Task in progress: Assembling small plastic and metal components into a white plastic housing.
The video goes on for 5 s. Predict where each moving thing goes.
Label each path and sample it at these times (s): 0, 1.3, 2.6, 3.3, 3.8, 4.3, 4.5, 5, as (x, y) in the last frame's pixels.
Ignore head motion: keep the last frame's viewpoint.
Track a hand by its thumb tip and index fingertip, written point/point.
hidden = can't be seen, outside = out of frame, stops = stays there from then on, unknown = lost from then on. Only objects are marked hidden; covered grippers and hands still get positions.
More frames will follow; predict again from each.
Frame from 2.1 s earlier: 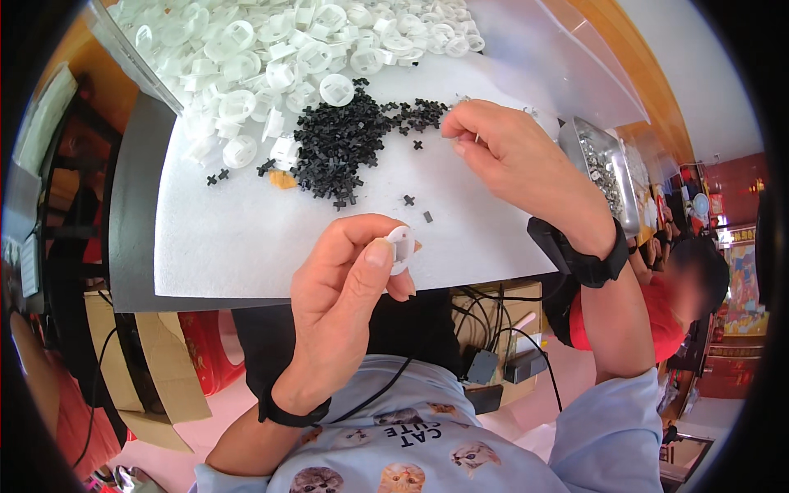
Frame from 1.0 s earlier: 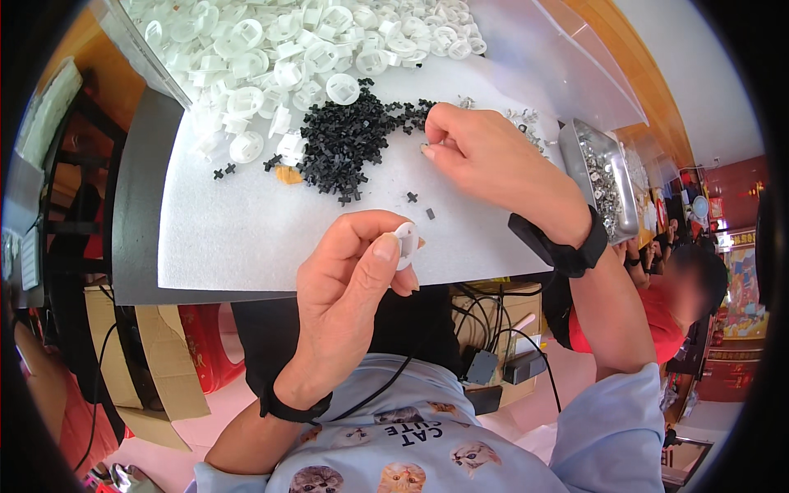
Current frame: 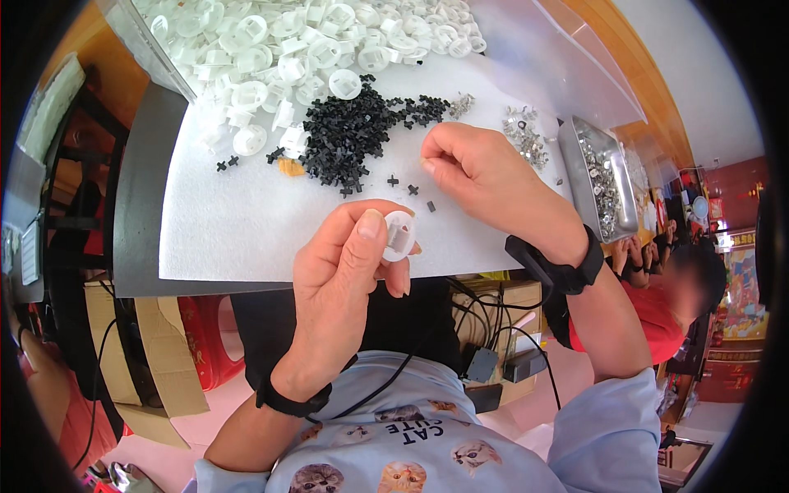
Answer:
round white plastic housing: (397, 235) (407, 253) (402, 246) (395, 227) (396, 225) (395, 222) (394, 227) (398, 233)
small black cross-shaped plastic piece: (393, 180) (391, 183) hidden (413, 199) (396, 206) hidden hidden hidden
left hand: (368, 214)/(403, 219) (383, 238)/(415, 238) (375, 226)/(412, 231) (355, 200)/(406, 210) (359, 203)/(402, 225) (360, 198)/(404, 234) (360, 202)/(407, 235) (368, 212)/(412, 227)
right hand: (439, 165)/(438, 164) (415, 196)/(416, 186) (432, 169)/(436, 165) (418, 191)/(419, 201) (406, 199)/(417, 206) (409, 210)/(421, 205) (401, 213)/(412, 203) (397, 213)/(409, 204)

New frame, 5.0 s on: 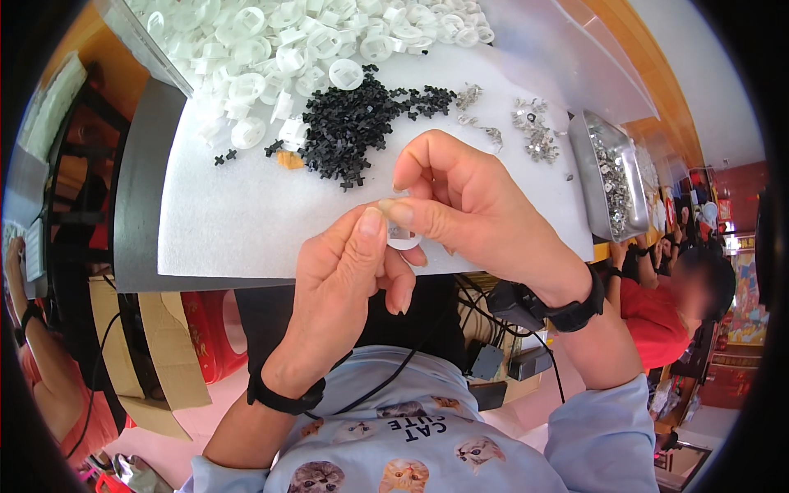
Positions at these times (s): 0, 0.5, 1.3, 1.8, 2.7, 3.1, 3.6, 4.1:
round white plastic housing: (399, 228) (410, 230) (421, 245) (422, 245) (428, 244) (427, 238) (421, 240) (420, 247)
small black cross-shaped plastic piece: hidden (405, 220) (417, 237) (420, 237) (428, 236) (424, 231) (420, 235) (416, 239)
left hand: (367, 207)/(414, 222) (386, 220)/(418, 213) (408, 240)/(429, 221) (412, 237)/(433, 224) (414, 243)/(439, 227) (416, 237)/(434, 221) (417, 230)/(432, 224) (415, 245)/(432, 223)
right hand: (398, 207)/(411, 199) (425, 220)/(441, 237) (436, 235)/(462, 241) (439, 241)/(451, 250) (446, 244)/(446, 249) (440, 247)/(442, 246) stops

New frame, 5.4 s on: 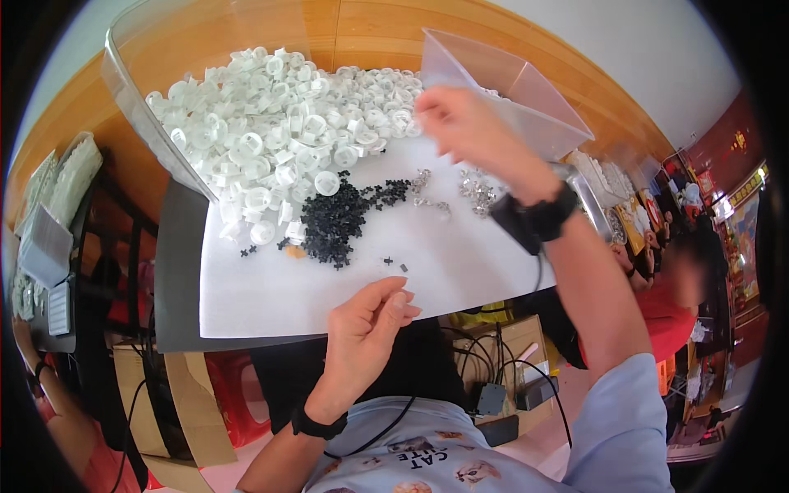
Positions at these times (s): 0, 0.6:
right hand: (425, 120)/(424, 114) (358, 155)/(351, 150)

